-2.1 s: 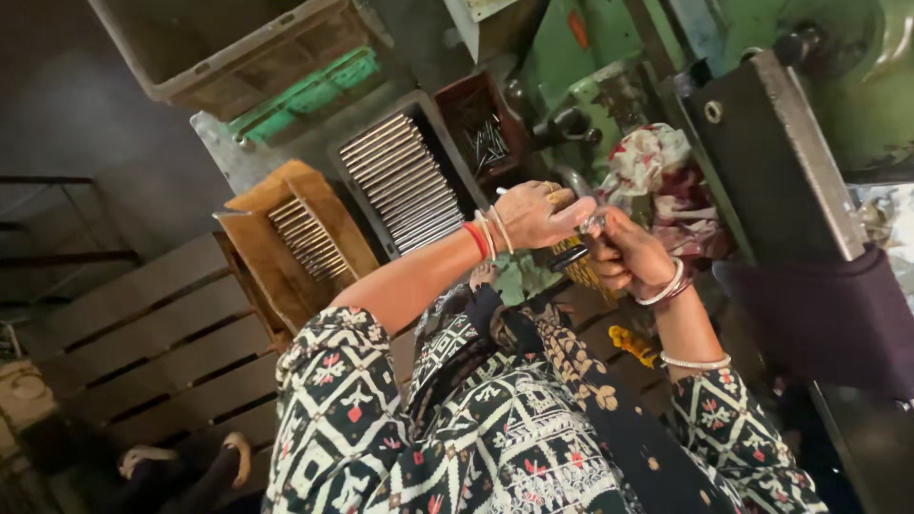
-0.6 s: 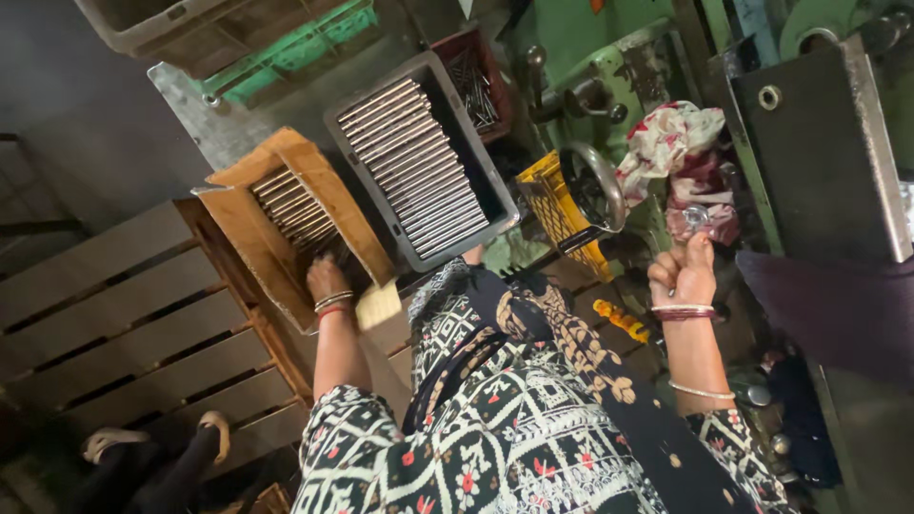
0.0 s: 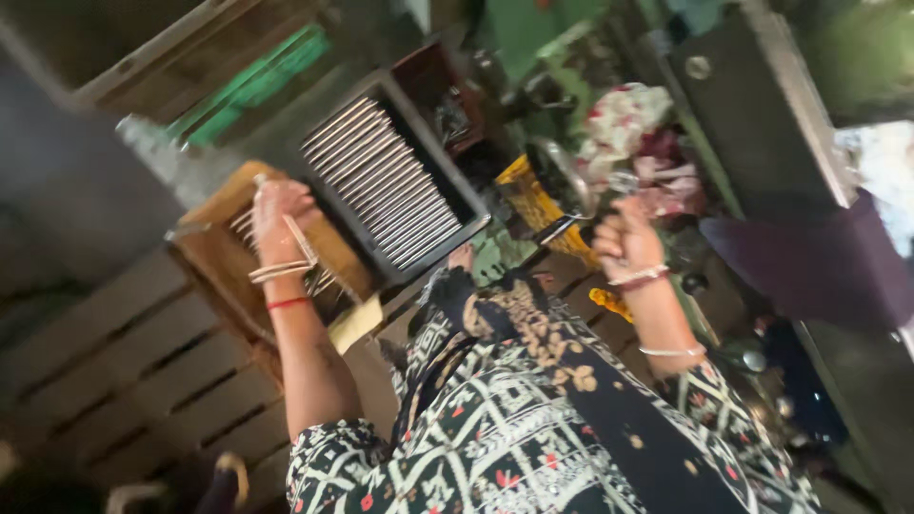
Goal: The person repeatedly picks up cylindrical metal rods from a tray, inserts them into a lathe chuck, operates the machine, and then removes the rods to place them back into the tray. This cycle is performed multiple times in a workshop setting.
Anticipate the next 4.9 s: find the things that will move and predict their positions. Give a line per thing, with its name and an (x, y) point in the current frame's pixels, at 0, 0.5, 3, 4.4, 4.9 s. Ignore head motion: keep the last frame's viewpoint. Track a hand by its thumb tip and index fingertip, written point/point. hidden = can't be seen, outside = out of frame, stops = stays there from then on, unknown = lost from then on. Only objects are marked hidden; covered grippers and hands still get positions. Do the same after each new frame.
metal ring clamp with pin: (623, 184) (588, 175) (606, 214) (695, 200) outside
shiny steel rod: (287, 220) (564, 225) (604, 216) (695, 200) outside
left hand: (268, 192)/(286, 191) (590, 195)/(601, 162) (646, 205)/(606, 212) (735, 186)/(697, 197) outside
right hand: (623, 203)/(622, 207) (598, 193)/(583, 202) unknown

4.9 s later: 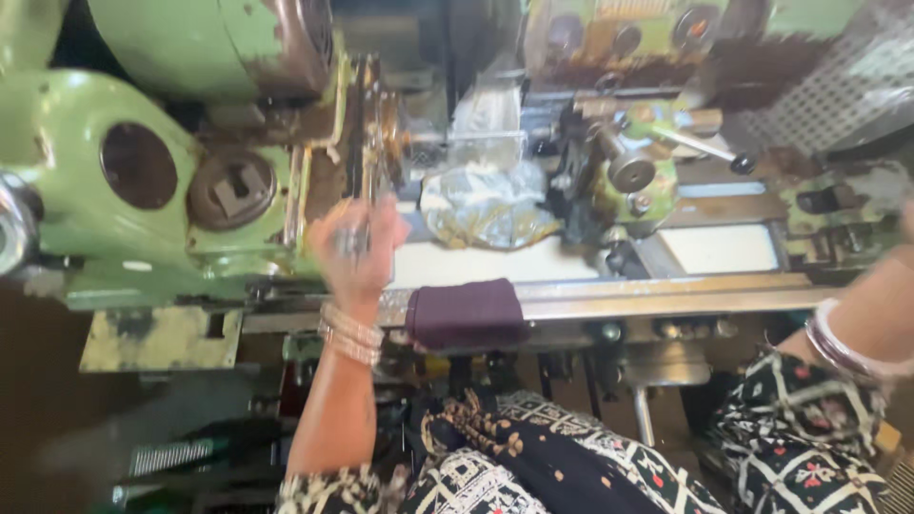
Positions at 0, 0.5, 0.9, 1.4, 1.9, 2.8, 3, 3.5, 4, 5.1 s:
metal ring clamp with pin: (351, 237) (475, 125) (472, 119) (463, 132) (466, 137) (451, 136) (450, 134) (446, 139) (450, 139) hidden
metal ring clamp with pin: hidden hidden hidden hidden hidden hidden hidden hidden (507, 150) (379, 376)
shiny steel rod: (351, 243) (494, 138) (497, 132) (498, 140) (502, 143) (487, 133) (488, 132) (490, 136) (489, 134) hidden
shiny steel rod: (468, 137) hidden hidden hidden hidden hidden hidden hidden hidden (352, 412)
steel lever with black knob: (693, 143) (679, 131) (684, 135) (676, 135) (685, 134) (673, 146) (685, 132) (678, 141) (688, 142) hidden
left hand: (386, 207)/(387, 235) (479, 110)/(489, 123) (482, 105)/(491, 113) (469, 109)/(480, 118) (473, 112)/(480, 122) (454, 108)/(463, 111) (450, 111)/(461, 111) (449, 114)/(461, 113) (521, 156)/(512, 156) (376, 385)/(357, 379)
right hand: (863, 159)/(856, 160) (727, 142)/(720, 134) (729, 145)/(725, 135) (718, 148)/(723, 156) (729, 142)/(731, 143) (712, 158)/(722, 161) (734, 157)/(726, 131) (719, 167)/(722, 160) outside (395, 353)/(396, 358)

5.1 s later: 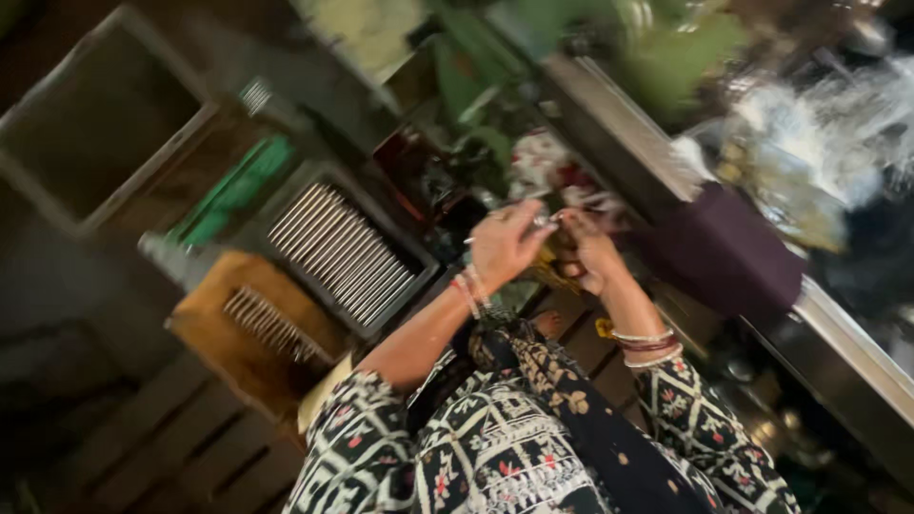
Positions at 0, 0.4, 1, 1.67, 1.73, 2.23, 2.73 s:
metal ring clamp with pin: (544, 223) (493, 208) (528, 206) (614, 255) (615, 255) (596, 227) (501, 216)
shiny steel rod: (507, 230) (449, 223) (453, 236) (233, 308) (234, 327) hidden hidden
left hand: (548, 230)/(537, 209) (491, 220)/(479, 194) (466, 231)/(456, 224) (240, 299)/(244, 295) (242, 315)/(244, 310) (281, 332)/(282, 332) (403, 238)/(413, 229)
right hand: (567, 217)/(561, 222) (509, 205)/(507, 215) (545, 208)/(540, 212) (630, 267)/(622, 273) (630, 268)/(622, 274) (611, 241)/(602, 249) (513, 231)/(514, 240)

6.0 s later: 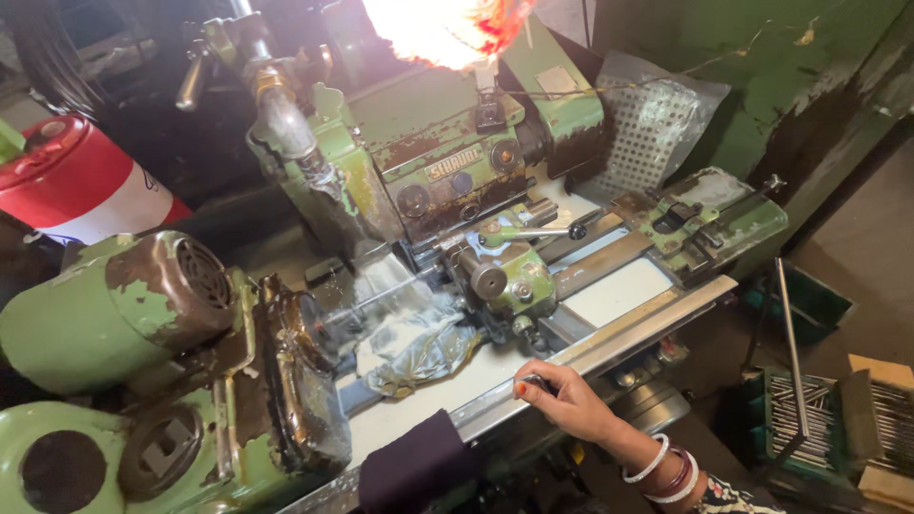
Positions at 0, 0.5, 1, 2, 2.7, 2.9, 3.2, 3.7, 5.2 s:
shiny steel rod: hidden hidden hidden (401, 301) (395, 293) (393, 299) (393, 299) (389, 295) (377, 305)
right hand: (520, 389)/(518, 396) (489, 415)/(492, 410) (565, 302)/(543, 283) (574, 231)/(565, 224) (569, 237)/(571, 237) (572, 242)/(572, 239) (577, 227)/(570, 223) (568, 245)/(572, 241) outside

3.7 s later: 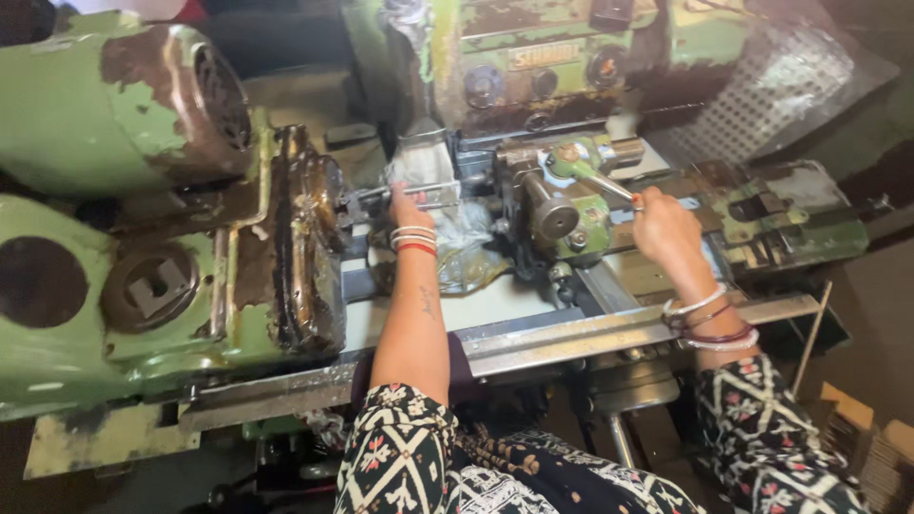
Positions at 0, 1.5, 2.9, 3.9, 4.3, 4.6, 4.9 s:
metal ring clamp with pin: hidden hidden (359, 390) (388, 366) (391, 364) (392, 375) (374, 388)
left hand: (388, 171)/(402, 171) (303, 326)/(271, 326) outside outside outside outside outside
right hand: (644, 199)/(648, 196) (440, 455)/(440, 455) (304, 438)/(308, 441) (346, 420)/(350, 424) (348, 418)/(352, 418) (348, 425)/(354, 429) (323, 445)/(330, 450)

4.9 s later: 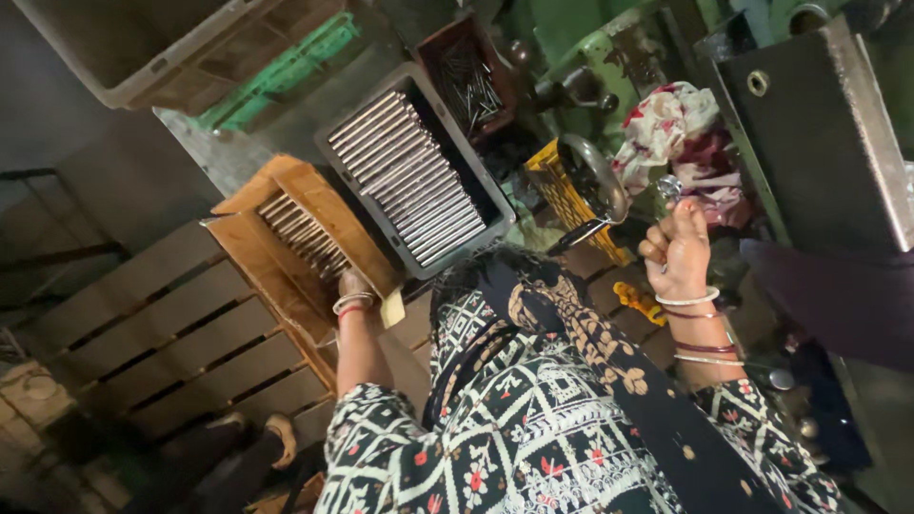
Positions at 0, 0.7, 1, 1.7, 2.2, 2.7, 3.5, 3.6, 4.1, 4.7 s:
metal ring clamp with pin: (668, 187) (661, 193) (701, 210) (718, 219) (720, 216) (666, 182) (753, 186) (752, 200) (717, 246) (905, 330)
shiny steel rod: hidden (426, 156) (406, 164) (390, 203) (401, 207) (594, 189) (705, 236) (722, 238) (686, 233) (865, 286)
left hand: (370, 250)/(380, 257) (412, 176)/(414, 156) (370, 132)/(377, 119) (414, 194)/(407, 192) (409, 196)/(398, 193) (608, 187)/(612, 164) (769, 202)/(773, 187) (783, 221)/(778, 200) (745, 259)/(718, 247) outside/(891, 309)
right hand: (685, 203)/(678, 211) (678, 209)/(668, 217) (717, 225)/(702, 232) (730, 237)/(720, 245) (730, 233)/(719, 241) (682, 196)/(669, 208) (783, 205)/(772, 213) (778, 204)/(762, 213) (699, 237)/(685, 266) (797, 308)/(778, 310)

